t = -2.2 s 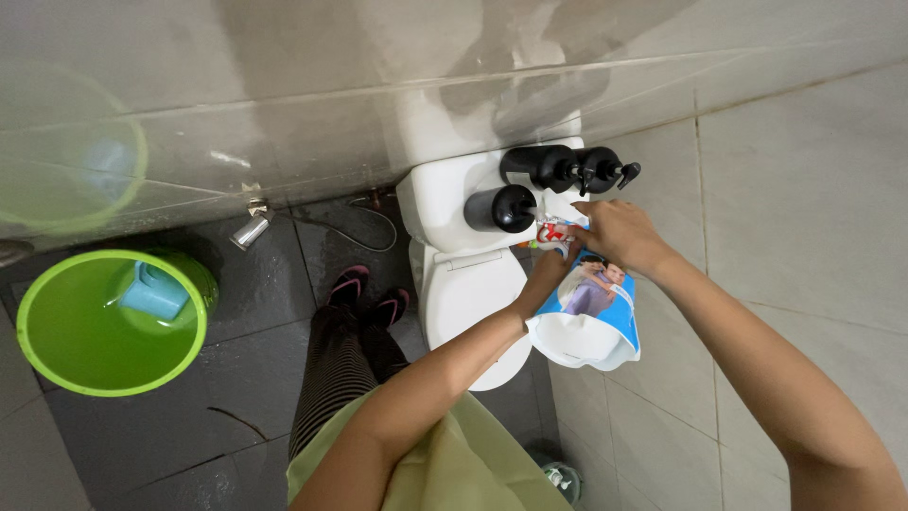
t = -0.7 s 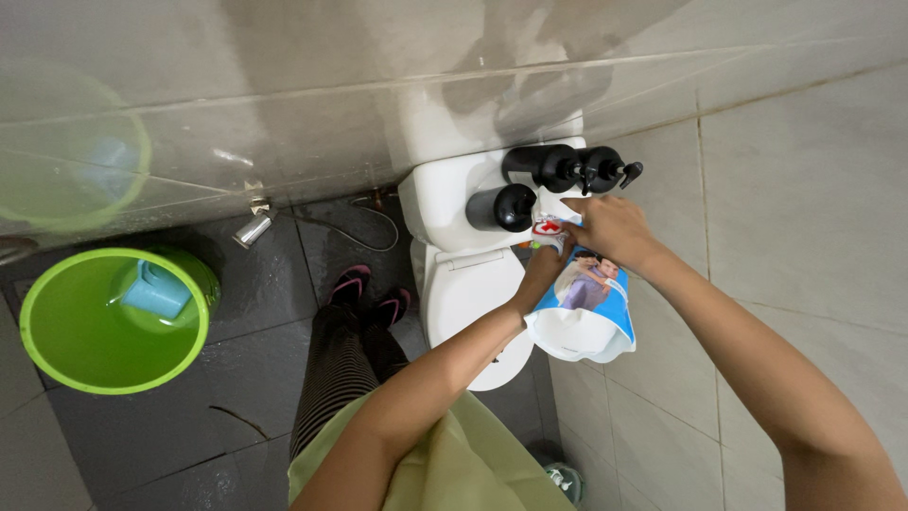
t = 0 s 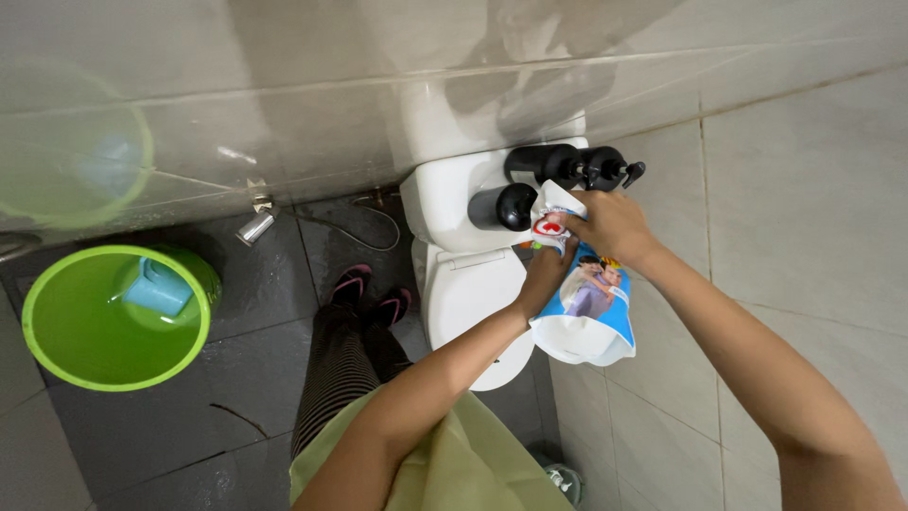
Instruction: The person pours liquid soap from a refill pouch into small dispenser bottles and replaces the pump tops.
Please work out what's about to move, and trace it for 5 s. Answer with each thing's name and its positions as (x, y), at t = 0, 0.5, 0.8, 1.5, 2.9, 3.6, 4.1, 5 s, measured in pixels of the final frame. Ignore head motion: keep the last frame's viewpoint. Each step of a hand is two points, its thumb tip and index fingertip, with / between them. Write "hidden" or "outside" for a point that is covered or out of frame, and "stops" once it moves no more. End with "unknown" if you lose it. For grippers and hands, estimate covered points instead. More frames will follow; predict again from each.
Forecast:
blue and white soap refill pouch: (585, 287) (588, 284) (588, 284) (573, 276) (684, 274) (741, 313) (782, 348) (660, 243)
left hand: (574, 238)/(570, 267) (577, 236)/(575, 263) (576, 237)/(573, 263) (563, 241)/(553, 274) (594, 261)/(601, 229) (609, 339)/(655, 237) (619, 387)/(631, 351) (659, 310)/(666, 293)
right hand: (553, 223)/(561, 205) (567, 217)/(563, 205) (562, 214)/(562, 204) (553, 215)/(560, 212) (782, 284)/(763, 304) (874, 346)/(864, 346) outside (676, 166)/(687, 113)

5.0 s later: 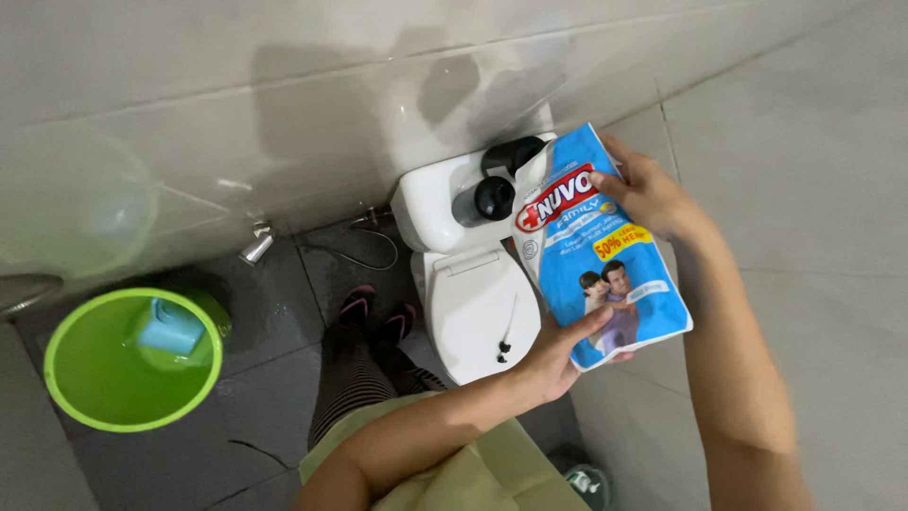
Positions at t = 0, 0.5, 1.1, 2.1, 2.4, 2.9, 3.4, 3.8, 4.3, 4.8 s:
blue and white soap refill pouch: (596, 248) (592, 238) (592, 232) (596, 229) (595, 229) (595, 230) (594, 231) stops
left hand: (605, 311)/(616, 296) (603, 291)/(621, 274) (601, 278)/(629, 264) (603, 270)/(635, 258) (607, 272)/(634, 258) (612, 272)/(636, 259) (608, 271)/(632, 258) (613, 271)/(631, 259) (615, 273)/(633, 267) (618, 274)/(634, 270)
right hand: (591, 177)/(591, 132) (575, 174)/(564, 134) (571, 173)/(557, 134) (567, 168)/(552, 135) (566, 169)/(548, 134) (565, 170)/(546, 136) (563, 170)/(540, 144) (559, 171)/(542, 150) stops

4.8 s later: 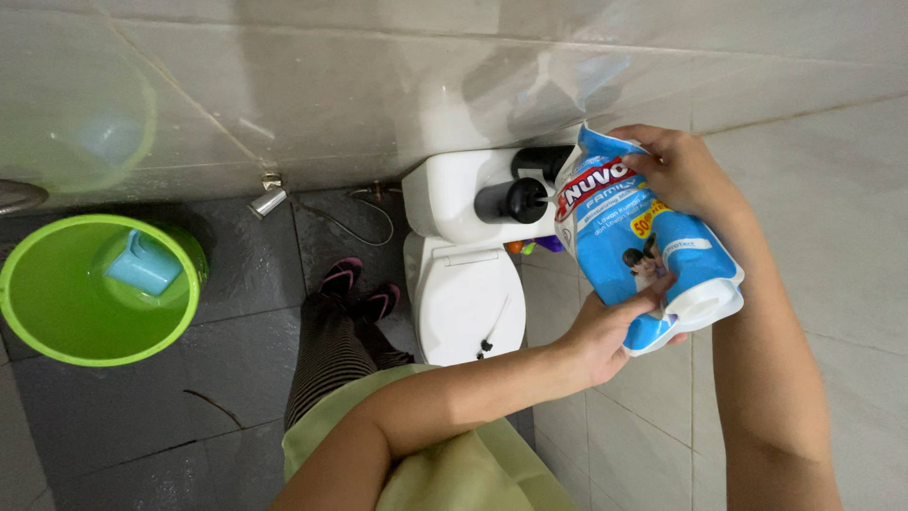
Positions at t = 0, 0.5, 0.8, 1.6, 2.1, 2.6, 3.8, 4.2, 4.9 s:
blue and white soap refill pouch: (640, 236) (643, 236) (644, 237) (646, 237) (640, 231) (643, 231) (623, 251) stops
left hand: (664, 283)/(676, 282) (665, 281)/(678, 283) (667, 285)/(681, 284) (670, 286)/(681, 285) (661, 278)/(673, 268) (661, 280)/(675, 274) (641, 302)/(649, 299) (638, 308)/(649, 302) (630, 306)/(641, 290)
right hand: (624, 161)/(611, 135) (626, 161)/(611, 134) (627, 162)/(612, 137) (630, 161)/(614, 135) (627, 153)/(612, 126) (632, 154)/(617, 127) (628, 174)/(611, 157) (627, 177)/(607, 162) (624, 175)/(606, 164)

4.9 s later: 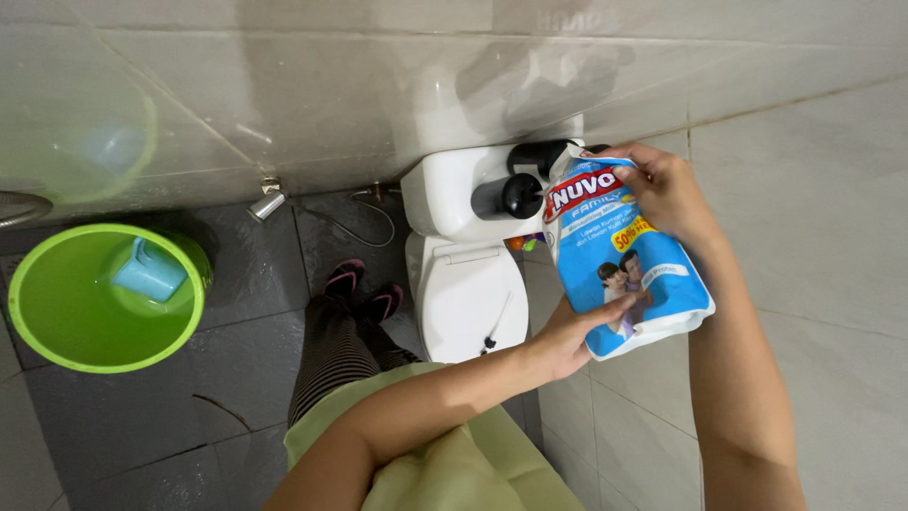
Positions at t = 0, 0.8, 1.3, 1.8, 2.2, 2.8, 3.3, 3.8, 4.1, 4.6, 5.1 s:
blue and white soap refill pouch: (620, 248) (625, 250) (629, 253) (626, 253) (625, 254) (601, 263) (585, 262) (645, 223) (764, 183) (877, 125) (772, 231)
left hand: (626, 301)/(638, 284) (575, 215)/(612, 224) (585, 220)/(608, 223) (586, 222)/(601, 223) (586, 222)/(601, 224) (566, 238)/(572, 232) (551, 247)/(553, 243) (547, 239)/(544, 213) (565, 222)/(563, 196) (560, 237)/(556, 223) (542, 276)/(546, 265)
right hand: (615, 168)/(597, 158) (620, 170)/(603, 160) (620, 172)/(603, 164) (618, 174)/(602, 166) (614, 173)/(598, 167) (601, 199)/(590, 185) (599, 228)/(602, 207) (601, 246)/(597, 247) (634, 251)/(626, 245) (628, 257)/(627, 242) (596, 305)/(596, 292)

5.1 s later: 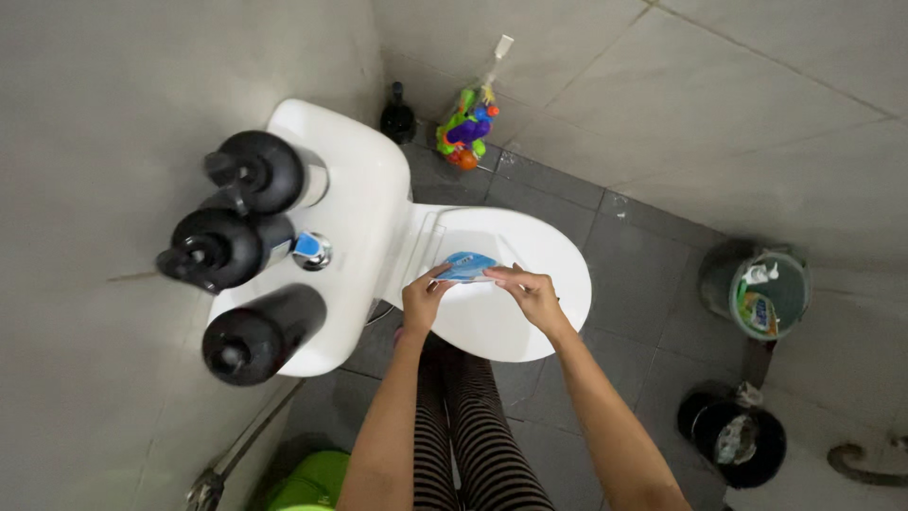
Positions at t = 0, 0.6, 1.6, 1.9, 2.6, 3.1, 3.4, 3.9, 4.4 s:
blue and white soap refill pouch: (470, 268) (516, 252) (98, 508) stops
black dispenser bottle: (263, 335) (263, 335) (263, 335) (263, 335) (263, 335) (86, 281) (80, 301) (7, 320) (13, 335)
black pump top with white tube: (489, 290) (489, 290) (548, 262) (470, 227) (1, 286) (36, 280) outside outside hidden
left hand: (454, 282)/(448, 265) (469, 290)/(452, 253) (439, 323)/(416, 278) (379, 331)/(356, 296) (147, 307)/outside (128, 282)/(19, 282) (116, 313)/outside (72, 354)/outside (73, 372)/outside
right hand: (498, 283)/(487, 274) (535, 296)/(548, 257) (544, 276)/(559, 261) (475, 260)/(493, 231) (41, 335)/outside (91, 315)/(44, 264) (45, 347)/outside unknown

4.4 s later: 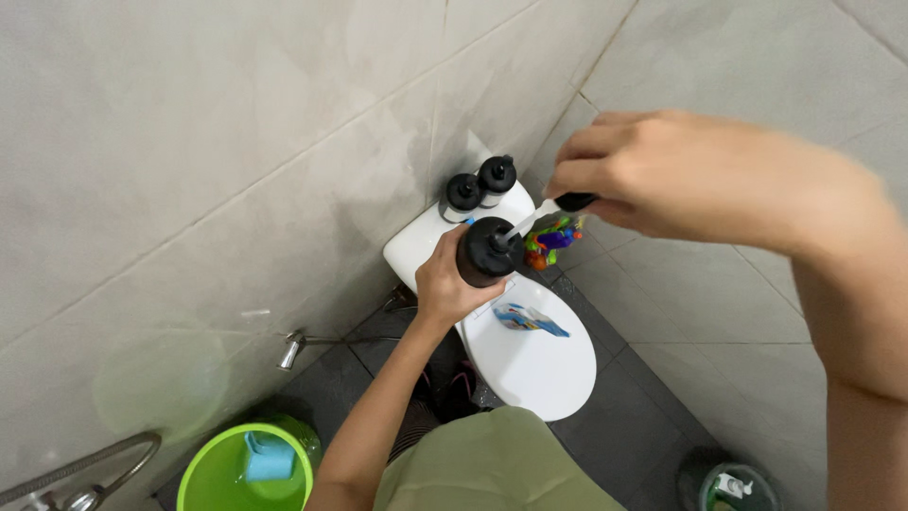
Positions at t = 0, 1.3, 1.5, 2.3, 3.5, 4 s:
black dispenser bottle: (488, 253) (488, 232) (495, 226) (506, 222) (503, 207) (514, 250)
black pump top with white tube: (550, 207) (515, 189) (517, 182) (537, 175) (526, 160) (536, 164)
left hand: (506, 277)/(469, 226) (513, 263)/(468, 205) (521, 262)/(483, 203) (532, 261)/(491, 194) (523, 236)/(478, 179) (522, 294)/(527, 219)
right hand: (600, 215)/(555, 191) (542, 220)/(531, 75) (519, 223)/(517, 103) (522, 218)/(537, 86) (515, 181)/(543, 108) (526, 167)/(509, 142)

